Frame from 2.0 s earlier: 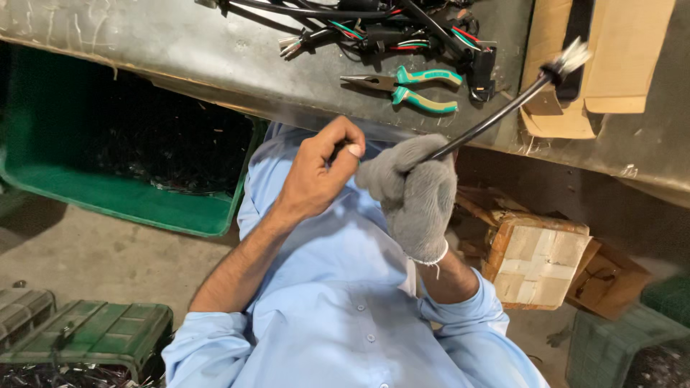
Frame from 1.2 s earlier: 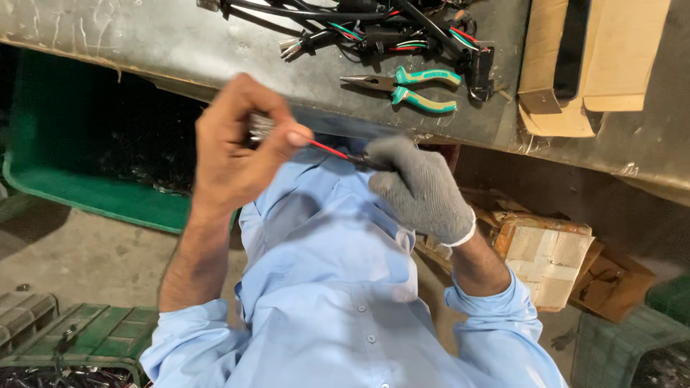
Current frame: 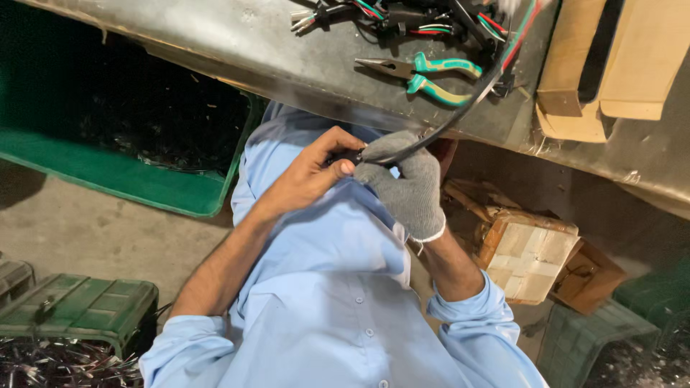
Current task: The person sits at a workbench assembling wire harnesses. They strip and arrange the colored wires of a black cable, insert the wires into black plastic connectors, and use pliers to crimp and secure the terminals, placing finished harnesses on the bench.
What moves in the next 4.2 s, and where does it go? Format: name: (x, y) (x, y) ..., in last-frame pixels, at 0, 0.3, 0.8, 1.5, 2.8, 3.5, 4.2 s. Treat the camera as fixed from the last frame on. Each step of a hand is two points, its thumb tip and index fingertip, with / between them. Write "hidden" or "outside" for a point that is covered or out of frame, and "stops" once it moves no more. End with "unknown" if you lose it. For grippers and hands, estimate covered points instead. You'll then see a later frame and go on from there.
green and yellow long-nose pliers: (414, 74) (414, 74) (414, 74) (416, 154) (369, 177) (357, 159) (370, 167)
black wire harness with switch: (440, 129) (432, 132) (432, 124) (419, 119) (398, 104) (389, 97) (398, 98)
left hand: (354, 165)/(359, 147) (356, 170)/(360, 148) (359, 166)/(361, 150) (352, 183)/(338, 143) (349, 169)/(332, 141) (345, 152)/(332, 120) (354, 161)/(339, 129)
right hand: (357, 170)/(368, 153) (361, 165)/(369, 151) (368, 160)/(373, 148) (389, 150)/(384, 135) (352, 183)/(368, 168) (337, 163)/(352, 146) (351, 176)/(361, 156)

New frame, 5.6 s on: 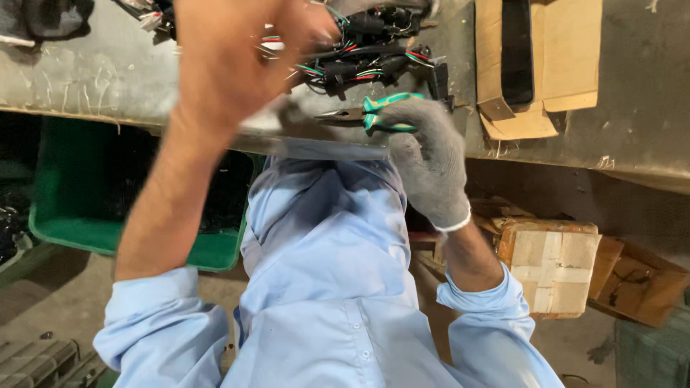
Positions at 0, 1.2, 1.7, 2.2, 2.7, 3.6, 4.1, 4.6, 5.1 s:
green and yellow long-nose pliers: (370, 115) (371, 115) (371, 115) (371, 115) (371, 115) (371, 115) (382, 193) (344, 189) (348, 198)
black wire harness with switch: hidden (337, 174) (331, 171) (382, 141) (426, 155) (391, 143) (372, 131) (377, 140) (362, 134)
right hand: (395, 131)/(395, 108) (355, 185)/(351, 171) (351, 189)/(349, 167) (355, 174)/(349, 171) (353, 194)/(352, 177) (351, 190)/(358, 180) (352, 181)/(370, 168) (338, 195)/(331, 179) (337, 209)/(348, 191)

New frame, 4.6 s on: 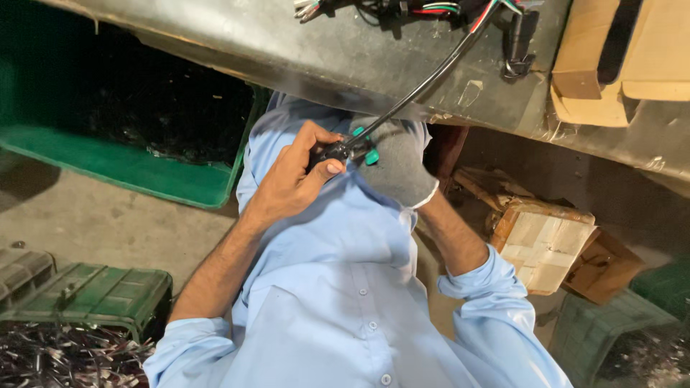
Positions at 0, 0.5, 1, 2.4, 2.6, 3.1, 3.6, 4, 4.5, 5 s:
green and yellow long-nose pliers: (365, 147) (367, 157) (363, 160) (363, 154) (366, 154) (413, 64) (414, 65) (427, 65) stops
black wire harness with switch: (412, 94) (395, 84) (393, 90) (402, 85) (268, 135) hidden hidden hidden hidden hidden
black wire harness with switch: hidden hidden hidden hidden hidden hidden outside (407, 45) (486, 73) (356, 140)
left hand: (341, 164)/(333, 144) (342, 154)/(324, 127) (343, 148)/(327, 118) (355, 144)/(334, 111) (292, 137)/(265, 109) (279, 28)/(273, 2) outside (381, 93)/(389, 43) (386, 132)/(389, 98) (320, 128)/(312, 125)
right hand: (353, 151)/(349, 132) (351, 166)/(365, 147) (344, 164)/(362, 152) (346, 163)/(353, 142) (356, 161)/(359, 135) (383, 77)/(418, 34) (398, 58)/(439, 11) (437, 81)/(410, 60) (480, 96)/(449, 104) (380, 159)/(373, 141)

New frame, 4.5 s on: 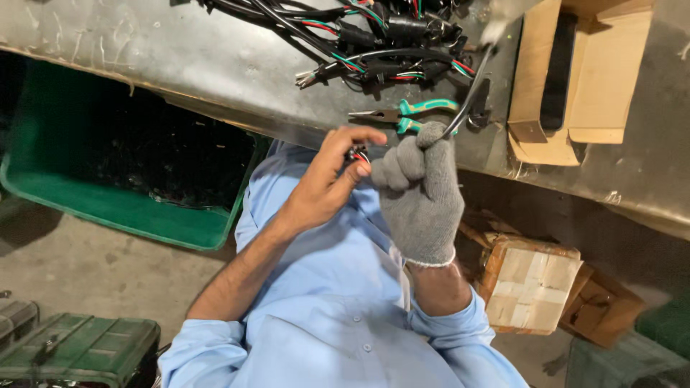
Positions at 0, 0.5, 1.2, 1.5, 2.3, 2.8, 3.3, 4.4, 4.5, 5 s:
green and yellow long-nose pliers: (403, 117) (403, 117) (403, 117) (403, 117) (403, 117) (403, 117) (376, 191) (361, 204) (358, 202) (350, 191)
black wire harness with switch: (454, 123) (348, 179) (343, 140) (404, 149) (411, 163) (412, 145) (402, 143) (387, 136) (386, 137) (385, 132)
left hand: (374, 173)/(376, 144) (316, 169)/(309, 167) (246, 174)/(236, 105) (343, 193)/(338, 178) (355, 199)/(355, 178) (356, 189)/(356, 172) (343, 199)/(330, 167) (339, 193)/(324, 166) (339, 190)/(325, 163) (331, 178)/(320, 152)
right hand: (449, 141)/(425, 147) (369, 196)/(363, 181) (359, 193)/(354, 170) (374, 175)/(365, 170) (356, 193)/(362, 180) (368, 183)/(372, 169) (354, 187)/(355, 184) (344, 210)/(359, 198) (342, 208)/(360, 200) (333, 199)/(349, 177)

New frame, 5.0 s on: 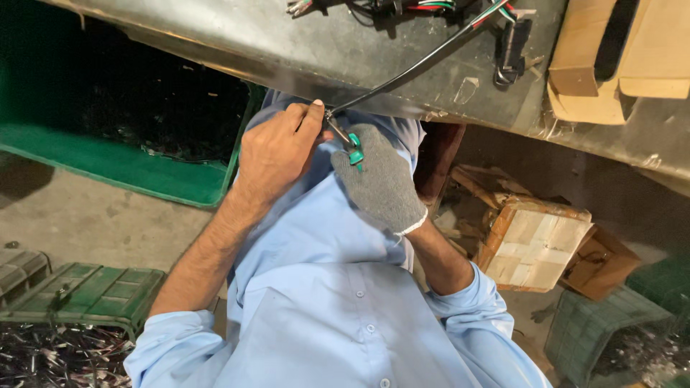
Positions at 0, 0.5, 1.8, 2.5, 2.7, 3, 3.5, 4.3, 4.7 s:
green and yellow long-nose pliers: (353, 149) (365, 150) (409, 64) (415, 64) stops
black wire harness with switch: (395, 80) (406, 95) hidden hidden hidden hidden hidden hidden hidden
black wire harness with switch: hidden hidden outside (353, 110) (359, 137) (365, 142) (435, 89) (465, 121) (319, 132)
left hand: (332, 134)/(320, 104) (334, 150)/(329, 126) outside (316, 114)/(308, 85) (310, 111)/(285, 97) (321, 125)/(300, 112) (347, 162)/(350, 137) (360, 168)/(347, 157) (228, 76)/(262, 79)
right hand: (335, 158)/(352, 134) (339, 152)/(350, 133) (379, 79)/(409, 32) (398, 138)/(395, 126) (379, 154)/(375, 142) (368, 155)/(362, 127) (392, 119)/(385, 118) (426, 138)/(408, 142) (337, 166)/(348, 166)

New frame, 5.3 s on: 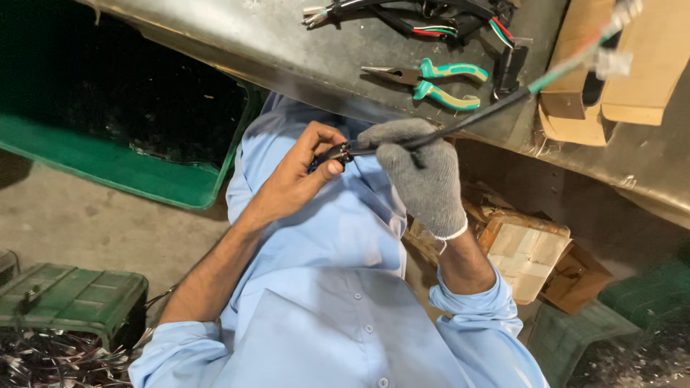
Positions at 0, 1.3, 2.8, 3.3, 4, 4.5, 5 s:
green and yellow long-nose pliers: (422, 80) (422, 80) (360, 170) (355, 161) (369, 162) (360, 162) (423, 78)
black wire harness with switch: (451, 129) (420, 111) (393, 92) (396, 94) (407, 95) (265, 141) hidden
left hand: (341, 167)/(341, 148) (353, 153)/(359, 139) (341, 157)/(320, 127) (337, 145)/(326, 117) (347, 161)/(335, 134) (289, 136)/(265, 116) (310, 40)/(309, 18)
right hand: (380, 148)/(374, 140) (367, 159)/(375, 143) (340, 179)/(353, 163) (335, 168)/(348, 150) (343, 164)/(352, 145) (348, 169)/(349, 143) (392, 89)/(426, 65)

